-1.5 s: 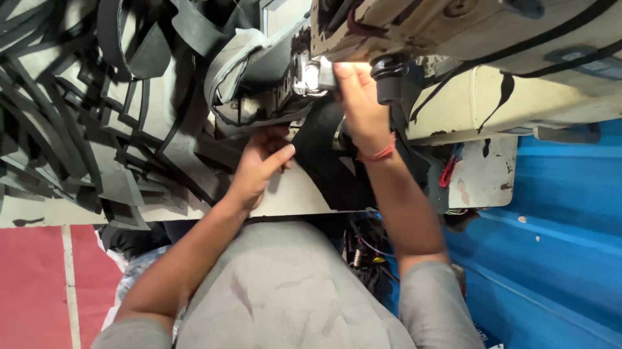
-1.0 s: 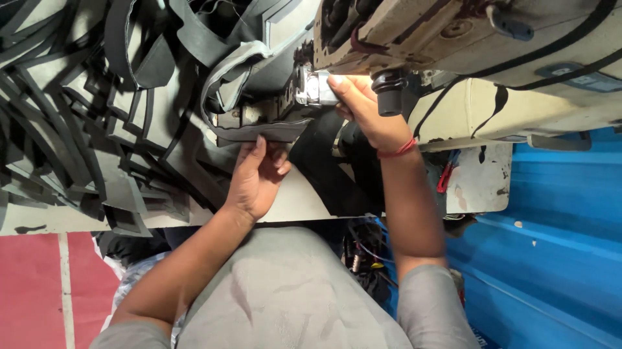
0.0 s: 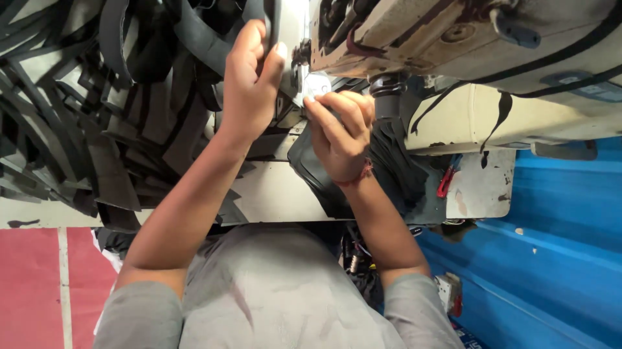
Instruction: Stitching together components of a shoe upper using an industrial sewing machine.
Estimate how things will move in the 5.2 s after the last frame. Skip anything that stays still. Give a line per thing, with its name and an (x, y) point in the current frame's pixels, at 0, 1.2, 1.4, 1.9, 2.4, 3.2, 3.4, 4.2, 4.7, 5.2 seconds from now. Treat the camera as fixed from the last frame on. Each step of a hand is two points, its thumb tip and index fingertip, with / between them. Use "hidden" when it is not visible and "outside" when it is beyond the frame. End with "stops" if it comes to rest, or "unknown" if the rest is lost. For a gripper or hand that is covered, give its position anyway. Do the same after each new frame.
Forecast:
grey shoe upper panel with black lining: (284, 34) (297, 28) (283, 23) (275, 57) (275, 57) (275, 57) (275, 57) (275, 57) (275, 57) hidden
grey L-shaped shoe panel: hidden hidden hidden (184, 159) (186, 159) (249, 155) (250, 152) (279, 187) (279, 177) (291, 142)
black fabric lining piece: (305, 165) (305, 165) (317, 148) (258, 176) (283, 255) (271, 203) (264, 203) (262, 219) (258, 214) (301, 194)
left hand: (281, 47)/(273, 49) (285, 18)/(289, 13) (289, 44)/(277, 60) (270, 177)/(276, 165) (276, 262)/(263, 255) (224, 154)/(261, 153) (240, 166)/(260, 156) (277, 135)/(280, 121) (287, 117)/(285, 97) (283, 135)/(298, 113)
right hand: (311, 108)/(307, 101) (317, 120)/(311, 100) (290, 181)/(282, 163) (280, 186)/(277, 178) (197, 209)/(206, 178) (289, 204)/(282, 181) (283, 203)/(279, 182) (298, 215)/(293, 215) (292, 213)/(290, 222) (316, 167)/(314, 178)

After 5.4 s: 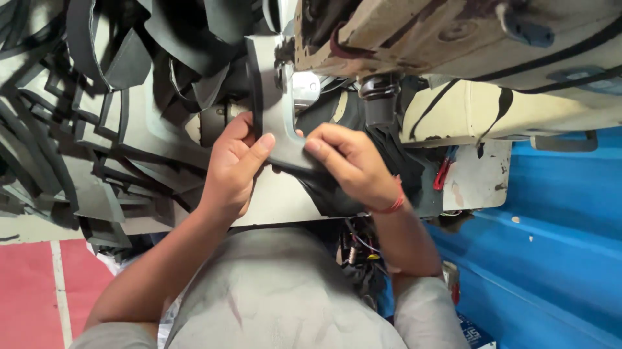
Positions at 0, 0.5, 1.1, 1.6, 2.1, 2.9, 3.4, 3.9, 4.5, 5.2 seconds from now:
grey L-shaped shoe panel: (278, 121) (278, 79) (276, 76) (268, 33) (270, 15) (260, 29) (256, 46) stops
black fabric lining piece: (316, 116) (316, 116) (316, 116) (316, 116) (316, 116) (316, 116) (316, 116) (296, 150) (299, 154) (296, 178)
left hand: (270, 139)/(275, 117) (266, 50)/(263, 43) (255, 114)/(258, 107) (255, 46)/(258, 49) (249, 150)/(246, 134) (253, 157)/(252, 147) (256, 160)/(257, 150) (264, 178)/(265, 166) (277, 177)/(280, 165) (292, 195)/(296, 167)
right hand: (311, 144)/(313, 155) (291, 110)/(286, 120) (293, 115)/(288, 126) (314, 106)/(301, 109) (295, 57)/(301, 48) (309, 69)/(308, 61) (305, 159)/(307, 153) (307, 168)/(303, 153) (296, 169)/(300, 158) (305, 191)/(302, 182)

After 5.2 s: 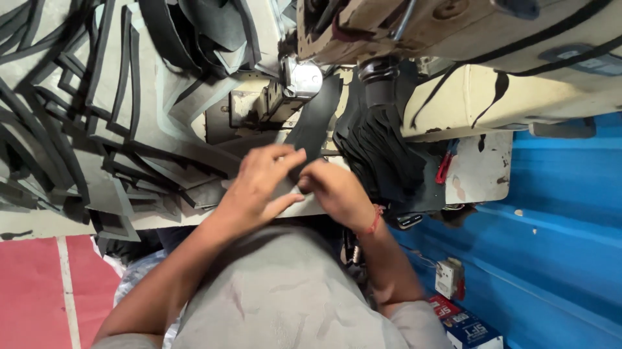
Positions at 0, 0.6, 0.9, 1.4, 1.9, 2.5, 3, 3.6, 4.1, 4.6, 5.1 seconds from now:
black fabric lining piece: (301, 167) (260, 222) (263, 225) (262, 235) (261, 279) (189, 140) (181, 151) (223, 202) (249, 197) (273, 209) (304, 152)
grey L-shaped shoe panel: hidden (170, 138) (170, 138) (170, 138) (185, 128) (231, 141) (228, 145) (253, 173) (273, 169) (274, 153) (284, 108)
left hand: (295, 188)/(299, 160) (267, 223)/(265, 214) (271, 226)/(268, 216) (280, 241)/(281, 228) (288, 275)/(280, 263) (218, 152)/(237, 142) (225, 167)/(238, 151) (239, 127)/(250, 126) (278, 111)/(268, 88) (267, 142)/(279, 119) (280, 143)/(279, 129)
right hand: (308, 185)/(305, 176) (413, 257)/(568, 227) (423, 232)/(551, 185) (264, 209)/(273, 200) (229, 174)/(224, 154) (273, 199)/(259, 175) (259, 192)/(262, 160) (280, 203)/(281, 207) (287, 208)/(286, 216) (298, 191)/(291, 195) (320, 134)/(319, 142)

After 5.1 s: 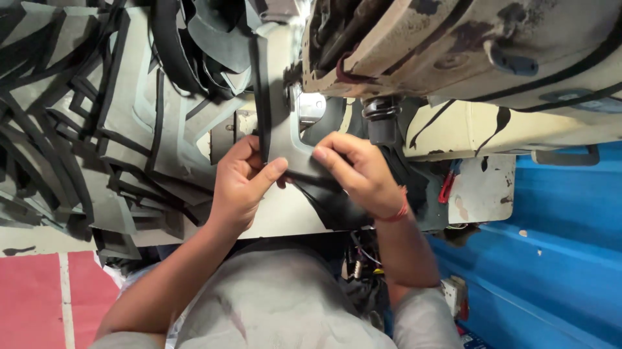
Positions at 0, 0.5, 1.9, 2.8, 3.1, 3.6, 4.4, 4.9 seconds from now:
grey L-shaped shoe panel: (284, 131) (282, 101) (265, 45) stops
black fabric lining piece: (328, 199) (328, 199) (328, 199) (328, 199) (328, 199) (328, 199) (288, 178) (291, 283)
black thread tension knob: (382, 126) (382, 126) (377, 120) (378, 113) (376, 122) stops
left hand: (281, 162)/(279, 149) (270, 102)/(261, 97) (283, 153)/(274, 143) (287, 191)/(286, 182) (288, 192)/(287, 182) (290, 191)/(290, 182) (265, 190)/(270, 176) (281, 301)/(268, 284)
right hand: (319, 154)/(318, 161) (294, 128)/(289, 132) (373, 123)/(391, 138) (365, 117)/(381, 131) (371, 136)/(378, 126) (350, 145)/(362, 142) (267, 206)/(264, 195) (213, 198)/(202, 172)

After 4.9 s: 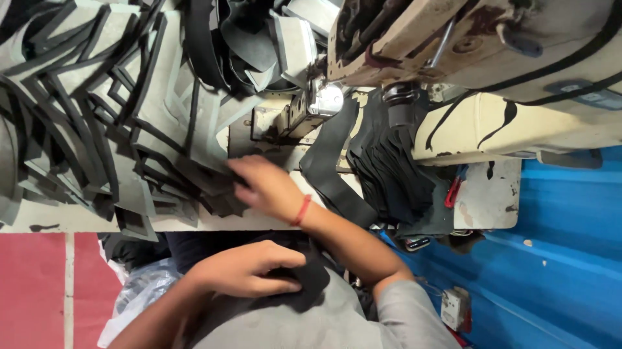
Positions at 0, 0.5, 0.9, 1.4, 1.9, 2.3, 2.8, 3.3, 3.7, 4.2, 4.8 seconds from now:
black fabric lining piece: (306, 274) (275, 140) (235, 148) (245, 199) (281, 214) (297, 222) (329, 174) hidden hidden hidden hidden
grey L-shaped shoe panel: (209, 150) (261, 154) (256, 156) (260, 180) (299, 179) (299, 165) (310, 126) (312, 99) (308, 95) (306, 63) (296, 60)
left hand: (297, 291)/(284, 273) (255, 158)/(271, 152) (250, 166)/(262, 151) (244, 126)/(256, 120) (304, 129)/(299, 105) (295, 152)/(310, 131) (301, 159)/(303, 142) (296, 105)/(286, 107) (287, 141)/(284, 137) (290, 73)/(283, 84) (301, 176)/(299, 169)
right hand: (236, 189)/(227, 163) (297, 207)/(286, 187) (288, 202)/(285, 180) (291, 213)/(292, 216) (312, 220)/(309, 227) (317, 205)/(311, 211) (340, 154)/(337, 160) (322, 126)/(314, 122) (322, 125)/(316, 135) (321, 123)/(304, 127) (407, 209)/(468, 147)

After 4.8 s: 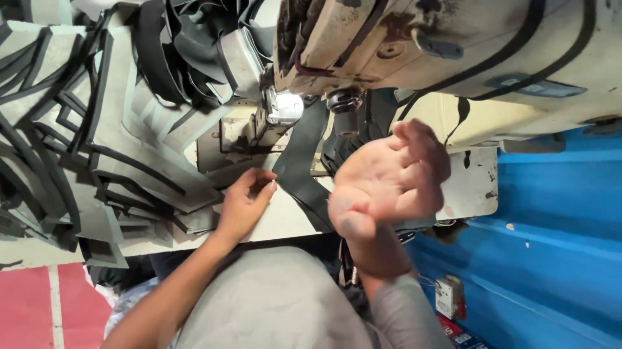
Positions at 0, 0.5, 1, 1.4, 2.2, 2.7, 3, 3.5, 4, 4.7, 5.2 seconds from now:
black fabric lining piece: (295, 170) (295, 170) (295, 170) (295, 170) (295, 171) (264, 220) (278, 292) (219, 194) (206, 185) (203, 170) (195, 180)
grey L-shaped shoe panel: hidden hidden hidden hidden (142, 148) (142, 148) (134, 146) (244, 170) (228, 134) (215, 169) (214, 182)
left hand: (274, 187)/(272, 180) (274, 186)/(274, 179) (269, 184)/(269, 179) (265, 183)/(267, 178) (268, 189)/(270, 185) (267, 227)/(265, 205) (284, 302)/(286, 286) (204, 190)/(223, 180) (175, 174)/(186, 169) (203, 181)/(224, 171) (209, 188)/(217, 176)
right hand: (358, 217)/(405, 153) (383, 269)/(463, 193) (397, 259)/(451, 169) (324, 185)/(336, 159) (302, 183)/(307, 172) (269, 216)/(274, 212) (172, 200)/(160, 153) (278, 194)/(267, 178) (255, 162)/(248, 149) (266, 219)/(255, 197) (244, 209)/(248, 179)

